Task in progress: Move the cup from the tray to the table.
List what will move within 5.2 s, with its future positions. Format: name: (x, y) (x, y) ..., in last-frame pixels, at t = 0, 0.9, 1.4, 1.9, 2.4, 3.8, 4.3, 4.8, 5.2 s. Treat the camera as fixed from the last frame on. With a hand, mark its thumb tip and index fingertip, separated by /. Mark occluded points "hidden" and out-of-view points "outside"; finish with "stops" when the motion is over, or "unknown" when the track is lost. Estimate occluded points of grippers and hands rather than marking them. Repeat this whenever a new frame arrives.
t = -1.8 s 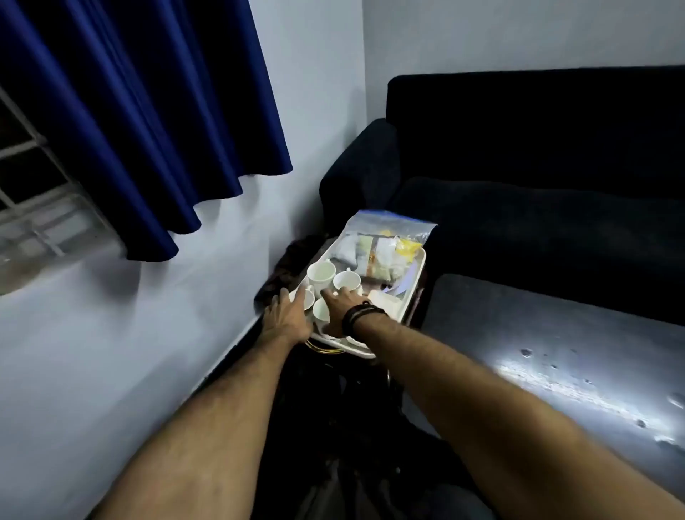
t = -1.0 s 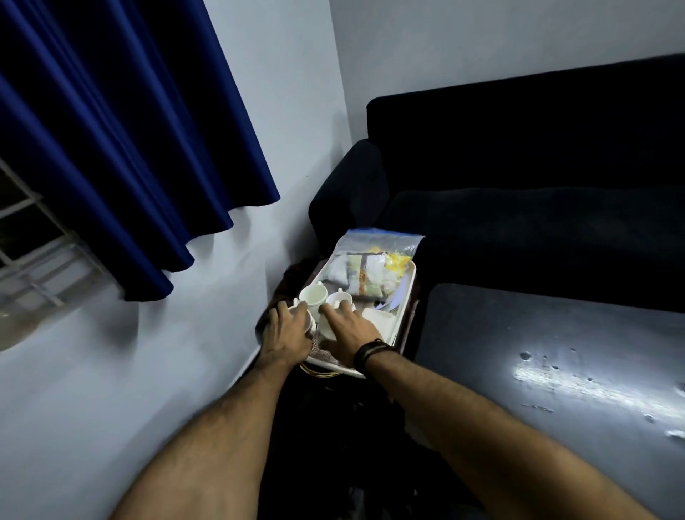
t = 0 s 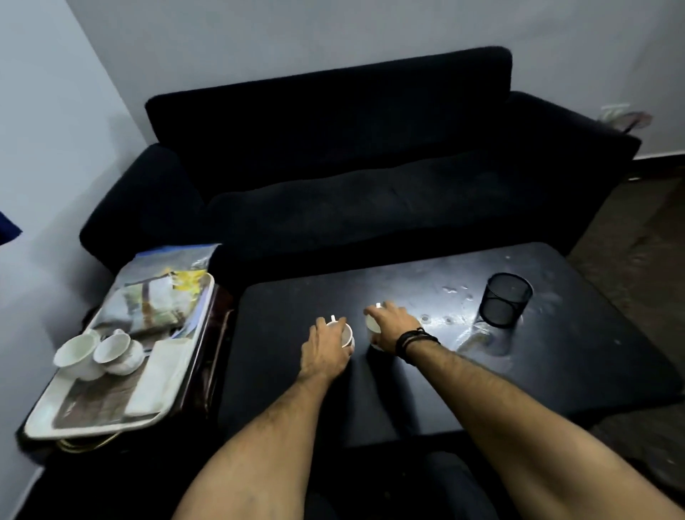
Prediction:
plain white cup: (80, 356) (80, 356) (80, 356) (80, 356) (88, 349) (336, 286) (340, 299) (336, 304) (336, 304)
patterned white teacup: (119, 353) (119, 353) (119, 353) (119, 353) (108, 353) (369, 281) (364, 298) (371, 301) (371, 301)
left hand: (349, 344)/(342, 317) (355, 342)/(330, 305) (185, 360)/(162, 335) (102, 377)/(73, 344) (104, 364)/(92, 334) (344, 297)/(331, 271) (348, 309)/(335, 285) (344, 293)/(318, 271) (247, 325)/(221, 316)
right hand: (373, 337)/(368, 312) (366, 336)/(368, 298) (214, 357)/(216, 320) (103, 381)/(100, 349) (109, 369)/(110, 337) (363, 287)/(363, 272) (363, 304)/(360, 289) (356, 290)/(355, 260) (286, 316)/(287, 289)

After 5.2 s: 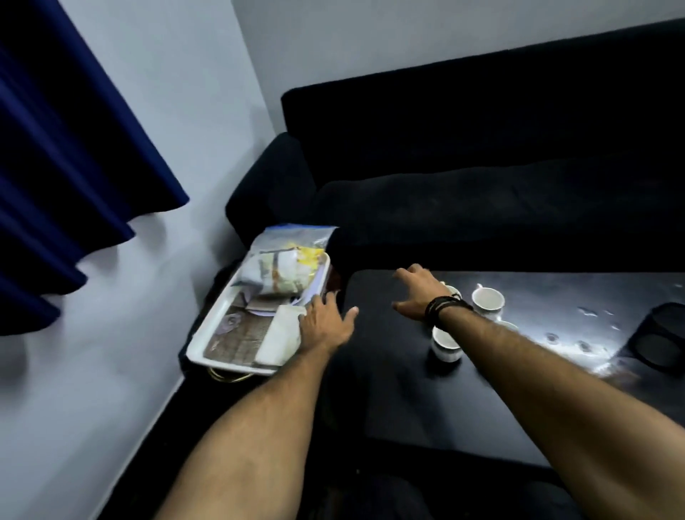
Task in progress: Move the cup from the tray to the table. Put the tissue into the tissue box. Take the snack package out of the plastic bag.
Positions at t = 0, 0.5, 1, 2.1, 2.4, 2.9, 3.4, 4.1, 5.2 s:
folded white tissues: (280, 336) (277, 328) (304, 277) (605, 279) outside outside outside (674, 312) outside
left hand: (354, 307)/(329, 294) (282, 347)/(261, 347) (309, 292)/(307, 291) (585, 291)/(580, 292) (624, 315)/(622, 314) (629, 337)/(623, 338) (602, 343)/(602, 342) (610, 340)/(607, 339) (357, 316)/(333, 296)
right hand: (392, 304)/(395, 278) (340, 327)/(343, 304) (318, 277)/(326, 301) (641, 284)/(637, 274) outside outside outside outside (393, 309)/(391, 265)

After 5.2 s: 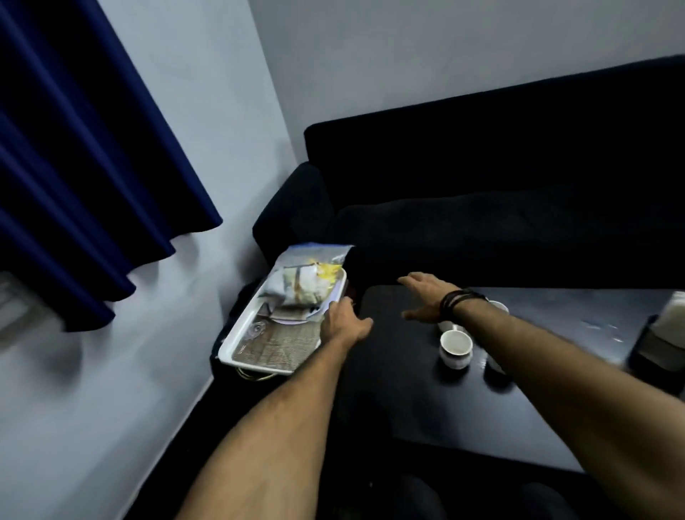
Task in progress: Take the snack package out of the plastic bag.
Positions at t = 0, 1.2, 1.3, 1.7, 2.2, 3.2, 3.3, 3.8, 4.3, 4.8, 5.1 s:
clear zip bag with blue seal: (305, 274) (297, 278) (298, 276) (309, 244) (366, 283) (385, 332) (388, 330) (387, 335) (390, 338) stops
brown mixture snack packet: (296, 286) (289, 291) (289, 289) (301, 266) (320, 287) (376, 346) (377, 346) (378, 353) (380, 354) (377, 350) (378, 357)
yellow snack packet: (327, 271) (315, 273) (315, 271) (317, 239) (368, 289) (392, 342) (396, 345) (396, 355) (396, 357) (401, 351) (401, 353)
left hand: (371, 319)/(350, 303) (314, 333)/(296, 323) (315, 331)/(296, 322) (312, 336)/(294, 326) (353, 283)/(342, 288) (382, 304)/(384, 304) (382, 305)/(392, 304) (390, 315)/(392, 319) (380, 311)/(384, 323) (365, 331)/(360, 338) (377, 340)/(369, 342)
right hand: (402, 313)/(401, 275) (294, 281)/(321, 285) (299, 280)/(317, 285) (313, 250)/(319, 251) (357, 318)/(365, 313) (398, 282)/(397, 301) (383, 293)/(393, 311) (386, 311)/(400, 317) (392, 322)/(406, 323) (431, 311)/(429, 303) (428, 314)/(427, 300)

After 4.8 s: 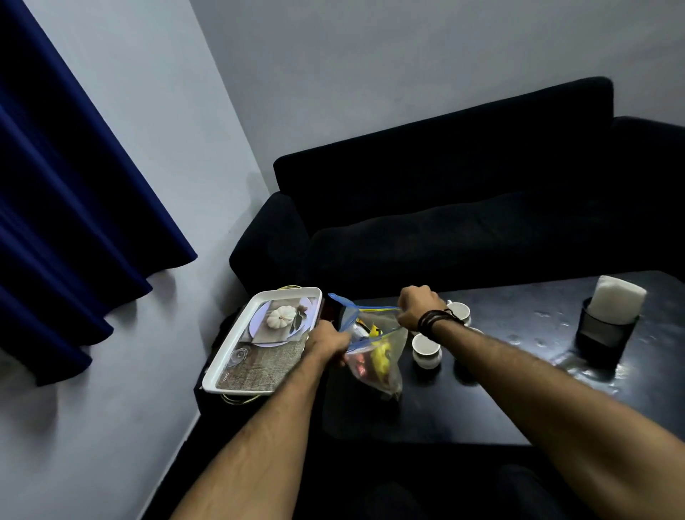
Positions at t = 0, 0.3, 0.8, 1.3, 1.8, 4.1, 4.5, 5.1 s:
clear zip bag with blue seal: (375, 345) (374, 348) (376, 340) (374, 343) (377, 341) (369, 308) (384, 290) (364, 306)
brown mixture snack packet: (360, 358) (360, 363) (366, 353) (363, 359) hidden (343, 312) (375, 287) (395, 309)
yellow snack packet: (381, 356) (381, 357) (386, 353) (387, 360) (393, 368) (384, 326) (408, 305) (438, 315)
left hand: (345, 341)/(342, 348) (357, 347)/(350, 349) (336, 316)/(328, 329) (341, 313)/(337, 330) (330, 335)/(338, 355) (309, 316)/(317, 323) (313, 294)/(318, 305) (297, 286)/(302, 298)
right hand: (404, 316)/(402, 309) (401, 319)/(400, 306) (395, 296)/(398, 298) (373, 295)/(364, 289) (369, 336)/(368, 320) (364, 306)/(358, 289) (388, 279)/(386, 272) (405, 292)/(392, 279)

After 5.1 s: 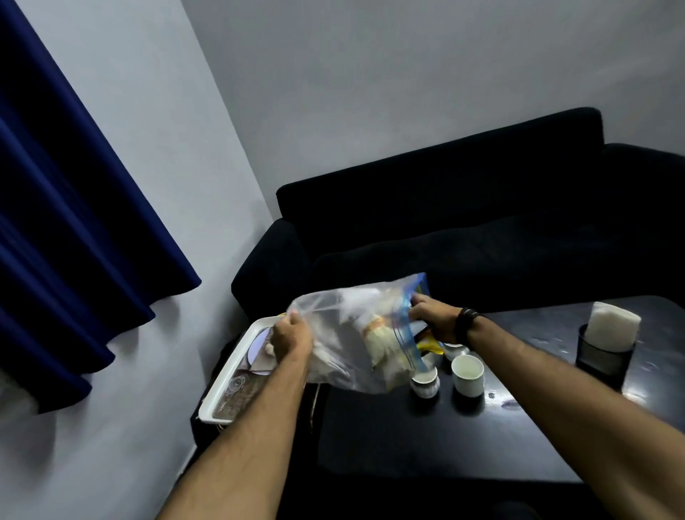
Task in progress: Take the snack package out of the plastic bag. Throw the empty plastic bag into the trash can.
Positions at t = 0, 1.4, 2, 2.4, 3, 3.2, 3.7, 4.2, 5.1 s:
clear zip bag with blue seal: (359, 335) (323, 324) (332, 329) (357, 317) (430, 320) (431, 292) (631, 326) outside outside
brown mixture snack packet: (382, 341) (362, 387) (361, 391) (378, 390) stops
yellow snack packet: (426, 345) (382, 422) (404, 404) stops
left hand: (292, 315)/(298, 327) (272, 334)/(291, 329) (282, 338)/(300, 333) (329, 325)/(337, 332) (436, 314)/(425, 300) (430, 291)/(420, 278) (620, 342)/(611, 315) outside outside
right hand: (397, 321)/(385, 308) (358, 391)/(376, 364) (360, 386)/(368, 361) (387, 296)/(413, 304) (428, 312)/(419, 313) (453, 292)/(457, 277) (610, 335)/(606, 318) outside outside

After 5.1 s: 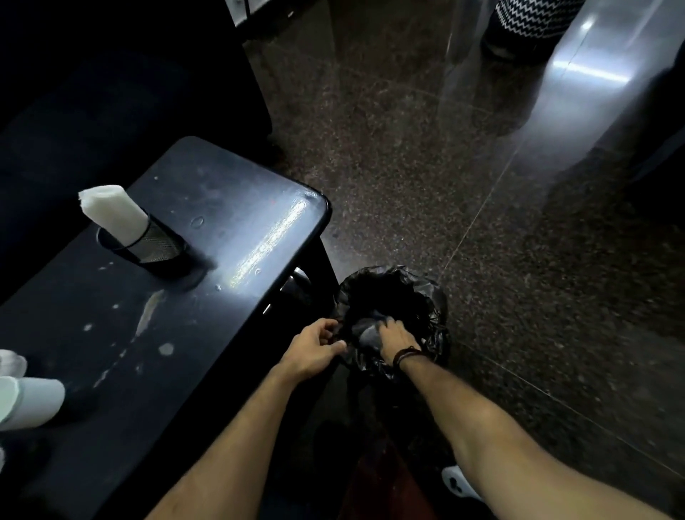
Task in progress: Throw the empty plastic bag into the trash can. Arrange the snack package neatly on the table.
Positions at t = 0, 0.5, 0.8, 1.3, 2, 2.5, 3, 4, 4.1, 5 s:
clear zip bag with blue seal: (370, 333) (376, 354) (376, 354) hidden hidden hidden hidden hidden hidden hidden
left hand: (344, 344)/(337, 325) (334, 329)/(324, 305) (253, 308)/(239, 279) outside outside outside outside outside outside outside
right hand: (385, 343)/(382, 320) (380, 293)/(377, 277) (317, 220)/(316, 190) outside outside outside outside outside outside outside

